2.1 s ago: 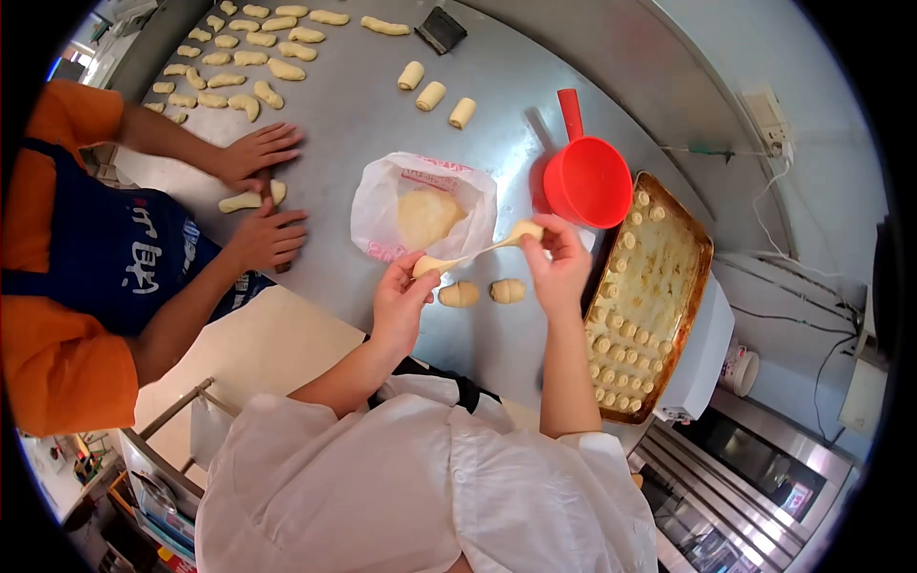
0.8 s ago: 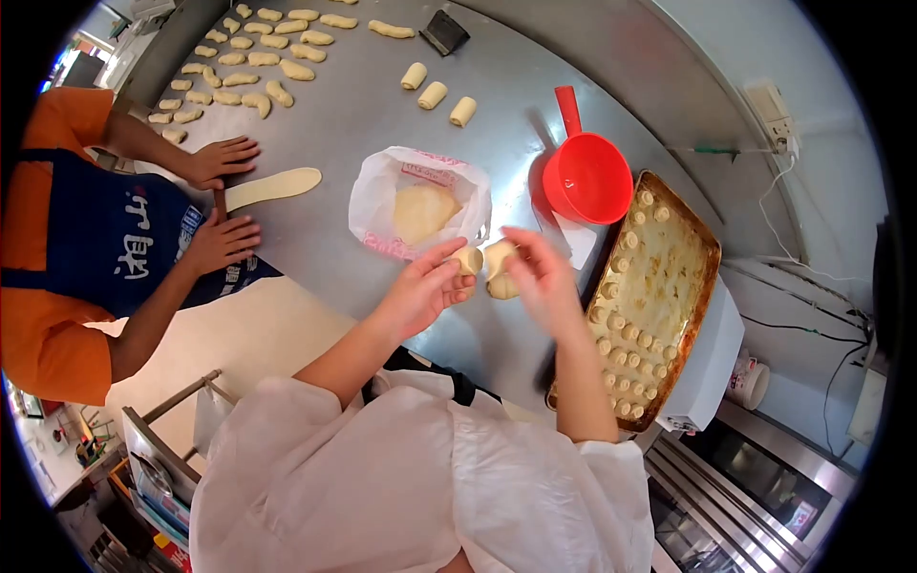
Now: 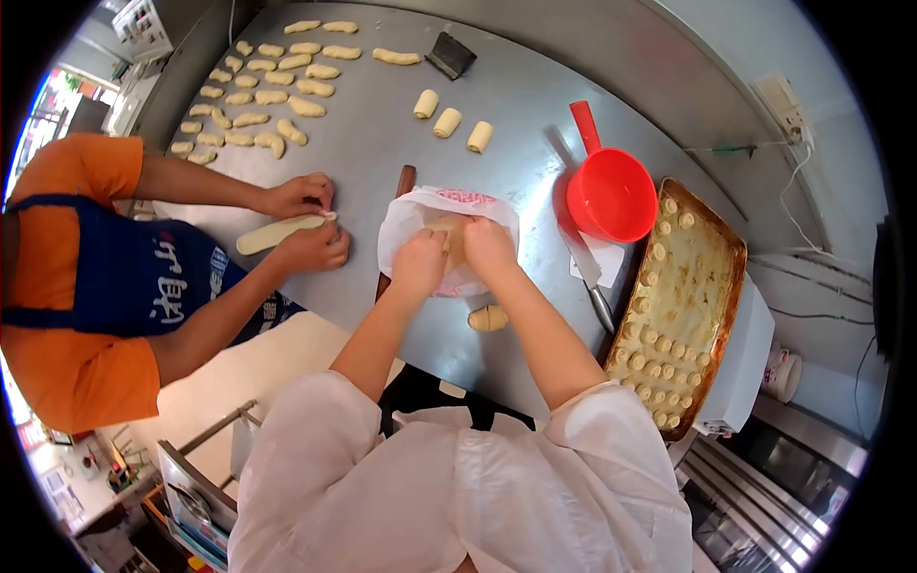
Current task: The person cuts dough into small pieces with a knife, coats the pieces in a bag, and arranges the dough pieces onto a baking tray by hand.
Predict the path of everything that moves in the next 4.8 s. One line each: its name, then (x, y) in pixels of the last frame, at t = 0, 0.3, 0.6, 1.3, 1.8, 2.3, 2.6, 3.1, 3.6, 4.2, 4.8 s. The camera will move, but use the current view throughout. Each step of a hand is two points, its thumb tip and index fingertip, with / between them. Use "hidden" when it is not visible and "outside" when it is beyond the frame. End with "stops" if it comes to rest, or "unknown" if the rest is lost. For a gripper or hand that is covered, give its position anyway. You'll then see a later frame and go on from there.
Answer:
small rolled dough piece: (443, 242) (441, 242) (445, 242) (434, 240) (443, 220) (528, 283) (535, 344) (647, 357) hidden hidden (656, 324)
small rolled dough piece: (498, 253) (487, 241) (477, 231) (456, 242) (501, 293) (569, 380) (595, 422) (679, 358) (671, 319) (677, 325) (670, 334)
left hand: (444, 255)/(443, 236) (443, 250)/(442, 231) (437, 241)/(442, 232) (429, 250)/(433, 230) (447, 226)/(463, 224) (508, 278)/(524, 282) (527, 333)/(538, 333) (649, 362)/(652, 343) (664, 321)/(667, 310) (670, 335)/(683, 316) (531, 333)/(535, 304)
right hand: (473, 236)/(470, 232) (477, 237)/(478, 236) (491, 233)/(481, 222) (447, 255)/(452, 231) (504, 295)/(507, 286) (560, 393)/(570, 379) (596, 434)/(603, 417) (681, 368)/(692, 357) (675, 327)/(682, 313) (674, 336)/(689, 320) (545, 329)/(543, 305)

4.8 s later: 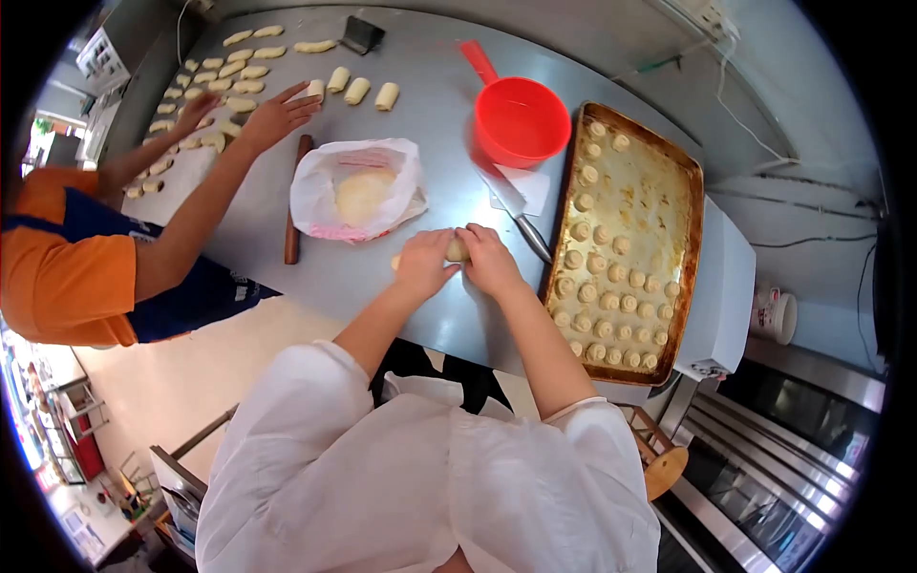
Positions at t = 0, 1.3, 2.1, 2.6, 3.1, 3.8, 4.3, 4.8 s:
small rolled dough piece: (451, 249) (295, 242) (317, 208) (330, 189) (343, 169) (589, 248) (647, 247) hidden
small rolled dough piece: (463, 249) (364, 189) (363, 173) (383, 186) (415, 199) (619, 293) (673, 265) (662, 257)
left hand: (453, 263)/(451, 232) (287, 245)/(291, 231) (296, 207)/(315, 196) (354, 190)/(362, 173) (328, 165)/(347, 162) (596, 244)/(593, 239) (648, 256)/(650, 246) (645, 261)/(650, 242)
right hand: (468, 258)/(461, 233) (360, 198)/(367, 179) (363, 179)/(369, 166) (386, 185)/(392, 177) (423, 199)/(424, 190) (624, 296)/(619, 284) (668, 268)/(680, 257) (655, 264)/(665, 252)

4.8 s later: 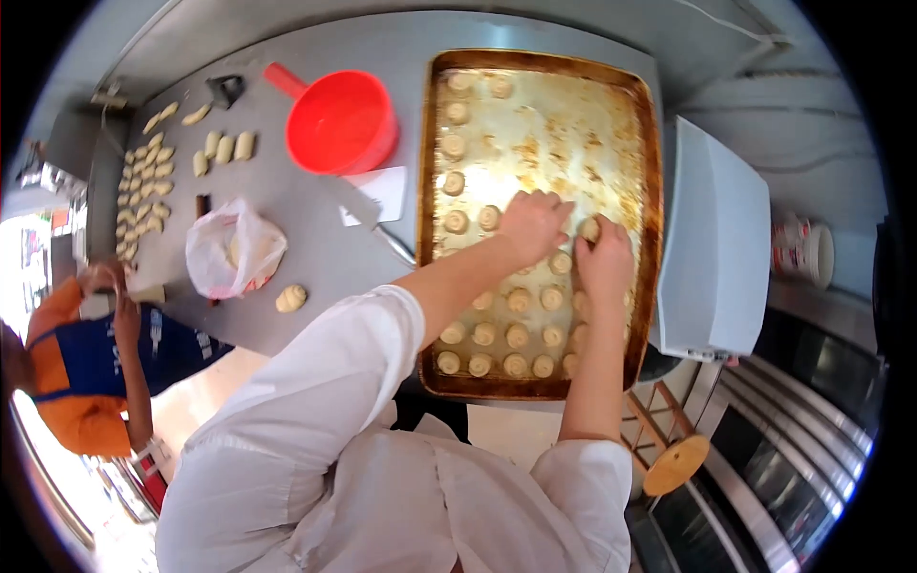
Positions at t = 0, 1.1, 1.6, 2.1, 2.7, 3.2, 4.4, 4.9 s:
steel kitchen knife: (367, 213) (356, 207) (362, 219) (355, 276) (327, 294) (336, 288) (330, 261) (330, 261)
small rolled dough piece: (201, 169) (199, 162) (191, 164) (307, 273) (309, 280) (309, 280) (293, 305) (259, 313)
small rolled dough piece: (199, 158) (200, 154) (192, 151) (315, 269) (321, 274) (320, 273) (307, 308) (274, 308)
left hand: (563, 241)/(567, 210) (210, 164)/(202, 160) (189, 155)/(196, 153) (311, 281)/(317, 253) (320, 290)/(313, 269) (318, 289)/(311, 271) (304, 314)/(297, 293) (261, 316)/(276, 303)
right hand: (583, 239)/(598, 219) (351, 268)/(348, 226) (362, 269)/(366, 252) (347, 334)/(359, 312) (336, 348)/(343, 327) (345, 335)/(353, 325) (314, 312)/(314, 295) (279, 313)/(290, 290)

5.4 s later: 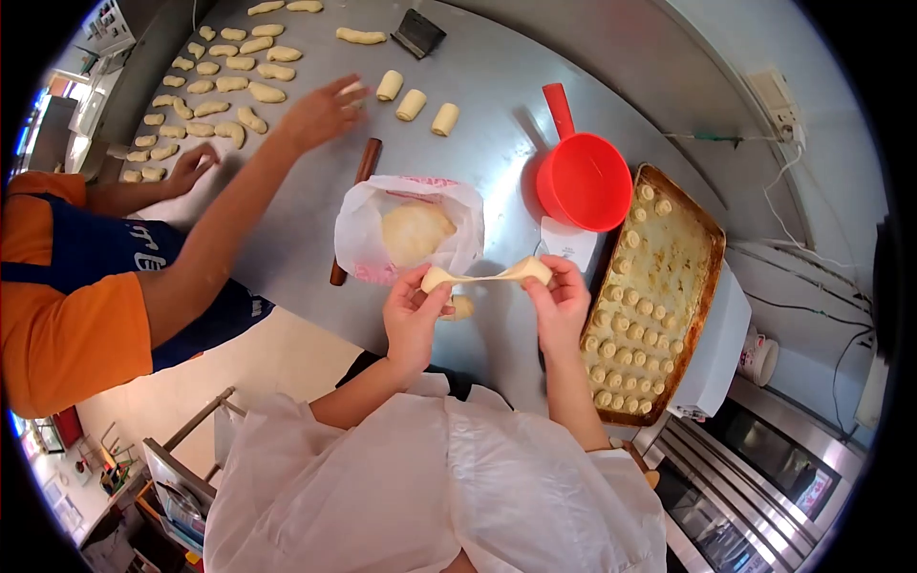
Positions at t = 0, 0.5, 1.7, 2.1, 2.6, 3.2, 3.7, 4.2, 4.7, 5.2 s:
small rolled dough piece: (434, 279) (443, 259) (560, 353) (551, 347) (363, 282) hidden hidden (492, 279) (640, 323) (697, 311)
small rolled dough piece: (533, 269) (583, 180) (585, 375) (578, 374) (491, 293) hidden hidden (550, 301) (670, 348) (685, 327)
left hand: (444, 288)/(433, 268) (437, 264)/(440, 240) (569, 354)/(572, 354) (560, 351)/(566, 344) (362, 295)/(366, 271) (397, 231)/(400, 205) (395, 227)/(401, 210) (478, 272)/(503, 272) (645, 333)/(642, 319) (698, 317)/(700, 305)
right hand: (529, 279)/(541, 258) (583, 177)/(586, 167) (581, 392)/(597, 381) (575, 395)/(586, 384) (487, 310)/(498, 284) (433, 222)/(434, 205) (430, 223)/(430, 219) (567, 311)/(551, 296) (677, 351)/(676, 346) (683, 331)/(696, 327)

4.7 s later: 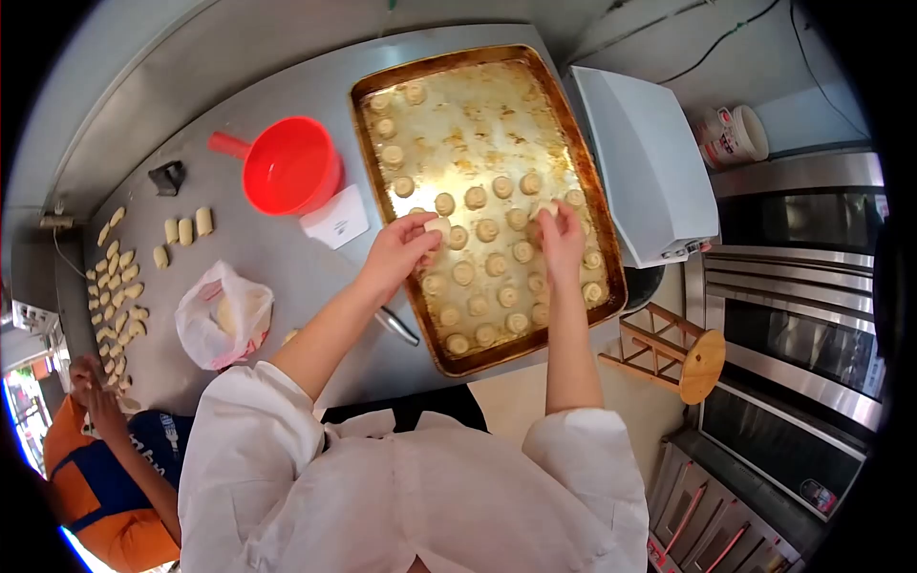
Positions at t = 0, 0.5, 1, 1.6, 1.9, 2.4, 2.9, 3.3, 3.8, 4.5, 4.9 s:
small rolled dough piece: (290, 350) (290, 350) (290, 350) (290, 350) (288, 352) (293, 360) (246, 387) (218, 392) (230, 364) stops
small rolled dough piece: (295, 340) (295, 340) (295, 340) (295, 340) (293, 341) (302, 355) (252, 377) (231, 276) (296, 167) (226, 356) (211, 328)
small rolled dough piece: (436, 228) (542, 146) (552, 127) (550, 144) stops
small rolled dough piece: (545, 212) (563, 171) stops
left hand: (436, 237)/(438, 221) (548, 151)/(544, 135) (557, 158)/(559, 126) (330, 347)/(321, 324) (291, 375)/(265, 354) (287, 371)/(276, 363) (243, 405)/(230, 378) (212, 398)/(205, 382) (216, 375)/(218, 354) (215, 366)/(227, 349) (219, 367)/(225, 351)
right hand: (544, 211)/(547, 203) (557, 179)/(570, 161) (559, 234)/(573, 212) (396, 319)/(394, 296) (300, 354)/(279, 335) (294, 367)/(285, 355) (235, 395)/(230, 374) (219, 293)/(209, 270) (281, 172)/(283, 158) (220, 370)/(208, 353) (207, 341)/(197, 326)

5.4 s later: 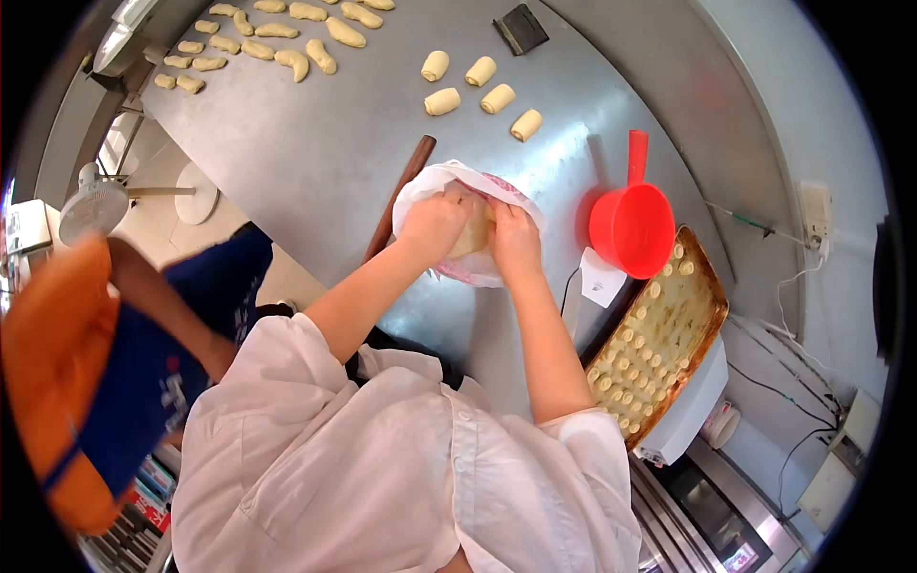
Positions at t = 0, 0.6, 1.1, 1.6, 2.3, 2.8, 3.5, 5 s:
steel kitchen knife: (572, 308) (572, 308) (572, 308) (572, 308) (572, 308) (567, 320) (513, 364) (544, 329)
small rolled dough piece: (474, 280) (489, 268) (566, 343) (671, 308) (667, 314) stops
small rolled dough piece: (490, 212) (535, 286) (635, 354) (660, 326) (672, 334) hidden hidden hidden
rolled dough log: (441, 102) (441, 102) (441, 102) (441, 102) (441, 102) (441, 102) (445, 97) (537, 311)
left hand: (452, 225)/(459, 213) (479, 254)/(499, 257) (572, 341)/(572, 333) (671, 313)/(677, 303) (671, 321)/(686, 315) (490, 151)/(482, 119) (449, 107)/(447, 80) (527, 325)/(540, 294)
right hand: (499, 218)/(495, 202) (548, 292)/(534, 273) (643, 359)/(637, 351) (656, 328)/(667, 321) (657, 343)/(677, 339) (543, 368)/(568, 352) (488, 416)/(512, 404) (538, 382)/(547, 371)

